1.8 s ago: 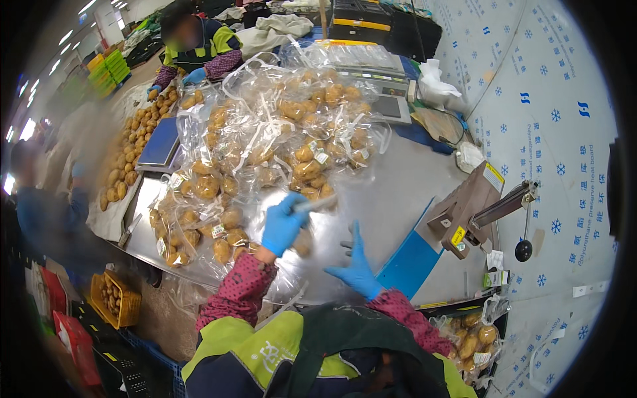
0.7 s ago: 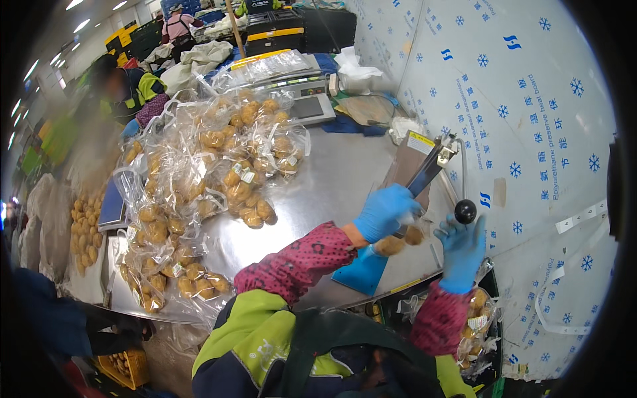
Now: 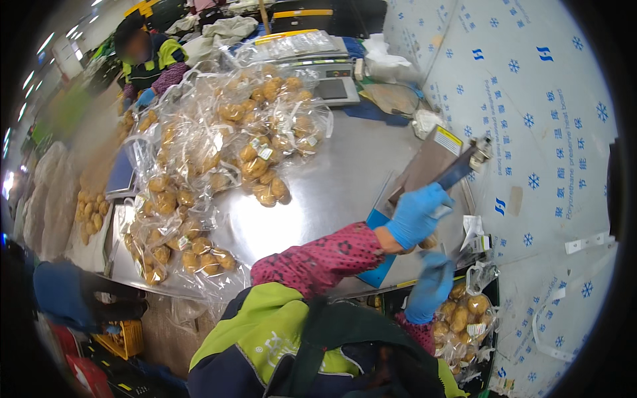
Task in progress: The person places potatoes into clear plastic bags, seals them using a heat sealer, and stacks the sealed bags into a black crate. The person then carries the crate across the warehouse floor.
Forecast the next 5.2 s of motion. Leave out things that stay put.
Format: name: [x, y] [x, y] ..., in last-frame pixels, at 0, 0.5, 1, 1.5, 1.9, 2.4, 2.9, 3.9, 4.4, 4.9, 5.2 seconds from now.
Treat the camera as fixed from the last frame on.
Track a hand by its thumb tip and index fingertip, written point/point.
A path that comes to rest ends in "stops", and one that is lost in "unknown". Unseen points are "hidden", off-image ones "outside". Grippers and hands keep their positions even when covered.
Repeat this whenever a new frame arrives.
clear bag of potatoes: [426, 240] [463, 308] hidden hidden hidden hidden hidden hidden hidden hidden hidden
clear bag of potatoes: hidden hidden [166, 182] [279, 238] [328, 255] [400, 305] [409, 226] [441, 277] [471, 318] stops
clear bag of potatoes: [270, 189] [270, 189] [270, 189] [270, 189] [270, 189] [270, 189] [270, 189] [270, 189] [265, 198] [275, 232] [300, 232]
sealer lever with black knob: [438, 265] [489, 215] stops
left hand: [448, 210]/[451, 206] [275, 165]/[257, 147] [178, 177]/[178, 175] [289, 257]/[287, 239] [359, 287]/[364, 265] [470, 291]/[478, 278] [416, 217]/[421, 212] [440, 243]/[453, 233] [292, 207]/[290, 206] [318, 231]/[320, 210] [313, 230]/[318, 230]
right hand: [445, 268]/[435, 258] [517, 288]/[527, 286] [380, 238]/[383, 224] [287, 254]/[281, 234] [343, 277]/[339, 273] [441, 306]/[466, 281] [499, 210]/[479, 198] [488, 258]/[489, 250] [448, 263]/[458, 248] [338, 255]/[354, 238] [329, 261]/[352, 232]

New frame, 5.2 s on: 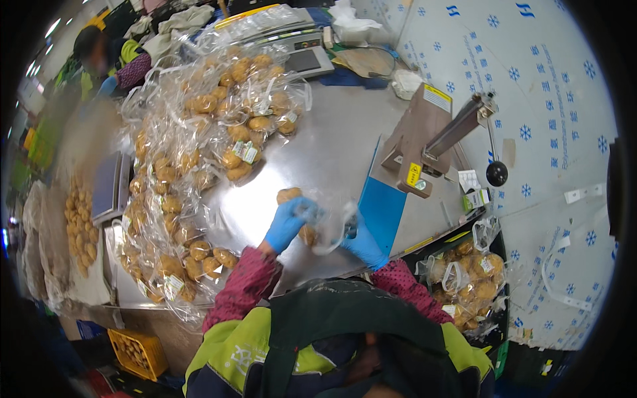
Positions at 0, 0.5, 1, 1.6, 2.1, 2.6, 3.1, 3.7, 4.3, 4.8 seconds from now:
clear bag of potatoes: [299, 214] [360, 236] [434, 201] [434, 194] [480, 247] [494, 276] stops
clear bag of potatoes: hidden hidden hidden hidden hidden [179, 163] [296, 243] [428, 241] [378, 212] [410, 204]
sealer lever with black knob: [497, 173] [497, 173] [497, 173] [429, 257] [497, 174] [497, 174] [497, 174] [497, 174] [480, 191] [499, 174]
left hand: [312, 210]/[317, 209] [386, 242]/[390, 229] [428, 182]/[436, 176] [432, 177]/[436, 171] [364, 155]/[365, 135] [163, 156]/[169, 156] [281, 218]/[285, 212] [448, 239]/[455, 231] [416, 180]/[416, 172] [444, 193]/[448, 184]
right hand: [333, 238]/[351, 204] [391, 227]/[405, 208] [487, 192]/[472, 174] [431, 251]/[420, 264] [506, 231]/[515, 224] [465, 228]/[474, 216] [295, 242]/[300, 216] [417, 233]/[433, 215] [492, 176]/[482, 193] [453, 207]/[450, 195]

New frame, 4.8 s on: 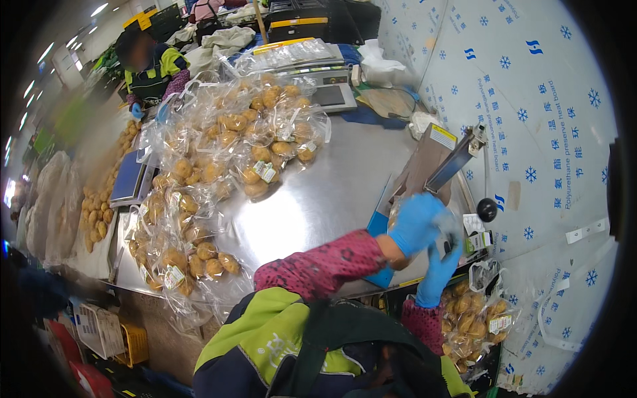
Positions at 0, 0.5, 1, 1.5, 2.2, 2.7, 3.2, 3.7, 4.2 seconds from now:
clear bag of potatoes: [408, 239] [493, 329] [501, 332] [480, 328] [482, 317] [482, 317] hidden hidden hidden
clear bag of potatoes: hidden hidden hidden [297, 254] [368, 252] [350, 264] [414, 266] [393, 221] [403, 235]
sealer lever with black knob: [487, 209] [487, 209] [487, 209] [487, 209] [487, 209] [487, 209] [487, 209] [469, 227] [480, 212]
left hand: [440, 229]/[445, 222] [234, 149]/[225, 140] [213, 157]/[215, 153] [275, 212]/[282, 211] [350, 231]/[353, 242] [357, 257]/[361, 242] [443, 240]/[449, 240] [408, 183]/[409, 177] [442, 205]/[441, 198]
right hand: [447, 243]/[447, 233] [528, 338]/[535, 330] [481, 295]/[521, 293] [488, 347]/[494, 350] [358, 296]/[396, 261] [346, 267]/[349, 257] [420, 245]/[427, 239] [475, 205]/[468, 220] [470, 245]/[453, 242]

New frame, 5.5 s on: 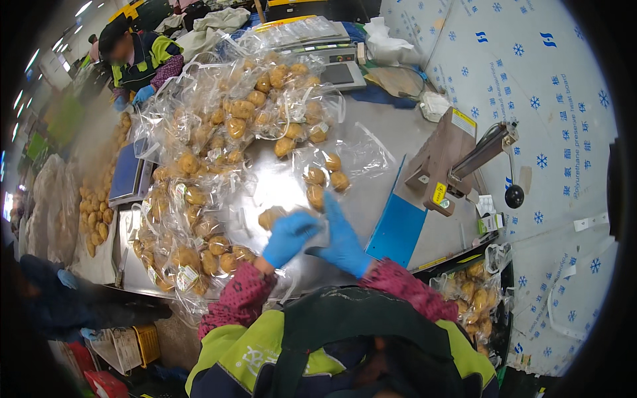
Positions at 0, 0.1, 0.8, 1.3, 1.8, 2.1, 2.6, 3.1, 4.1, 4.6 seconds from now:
clear bag of potatoes: [276, 220] [282, 247] [421, 233] [421, 219] [455, 219] [474, 260] hidden hidden hidden hidden
clear bag of potatoes: [328, 179] [328, 179] [328, 179] [328, 179] [328, 179] [328, 179] [349, 178] [345, 212] [442, 192] [460, 203]
sealer lever with black knob: [514, 196] [514, 196] [514, 196] [515, 196] [514, 195] [514, 195] [514, 195] [514, 195] [511, 192] [457, 267]
left hand: [320, 233]/[320, 225] [328, 255]/[323, 230] [466, 256]/[472, 250] [445, 194]/[455, 187] [464, 208]/[475, 203] [464, 231]/[477, 223] [367, 147]/[353, 138] [357, 197]/[359, 176] [443, 194]/[446, 184] [450, 193]/[454, 183]
right hand: [311, 240]/[325, 199] [303, 238]/[303, 211] [433, 243]/[441, 227] [525, 175]/[515, 178] [459, 239]/[453, 232] [496, 241]/[495, 230] [472, 270]/[480, 259] [354, 204]/[361, 198] [513, 174]/[501, 177] [458, 265]/[446, 267]

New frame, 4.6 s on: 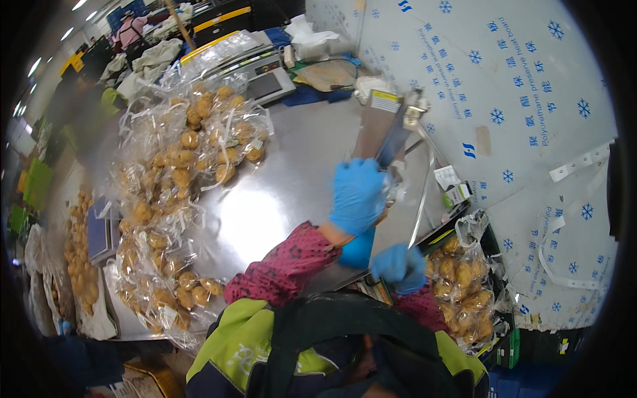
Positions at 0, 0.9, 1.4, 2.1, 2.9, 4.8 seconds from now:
clear bag of potatoes: [383, 199] [460, 281] [450, 289] [450, 289] hidden hidden
clear bag of potatoes: hidden [213, 173] [201, 241] [303, 265] [362, 190] [464, 275]
clear bag of potatoes: hidden hidden [205, 195] [205, 195] [205, 195] [225, 235]
sealer lever with black knob: [400, 267] [455, 172] [455, 172] [455, 172] [445, 172] [451, 174]
left hand: [385, 183]/[385, 172] [206, 180]/[209, 183] [202, 218]/[212, 219] [342, 274]/[345, 252] [379, 192]/[381, 179] [186, 247]/[188, 242]
right hand: [413, 256]/[400, 262] [463, 237]/[468, 224] [307, 255]/[319, 210] [317, 270]/[317, 252] [457, 145]/[430, 152] [441, 279]/[449, 263]

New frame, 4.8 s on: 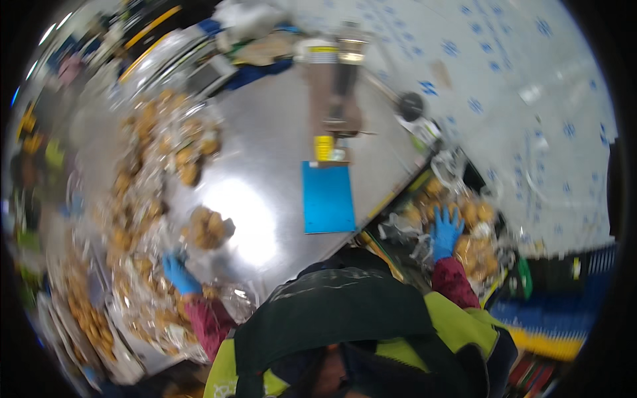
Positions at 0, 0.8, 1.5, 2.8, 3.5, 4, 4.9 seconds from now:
clear bag of potatoes: [458, 217] [437, 213] hidden hidden hidden hidden hidden
clear bag of potatoes: [206, 229] [270, 249] [357, 209] [369, 160] [434, 219] [430, 222] [424, 226]
left hand: [172, 252]/[173, 246] [258, 260]/[257, 248] [383, 194]/[388, 183] [340, 135]/[339, 127] [418, 232]/[424, 230] [420, 245]/[425, 243] [422, 250]/[422, 247]
right hand: [435, 226]/[440, 208] [296, 246]/[294, 218] [376, 209]/[396, 176] [420, 195]/[419, 184] [460, 251]/[464, 251] [454, 183]/[460, 190] [485, 254]/[498, 245]

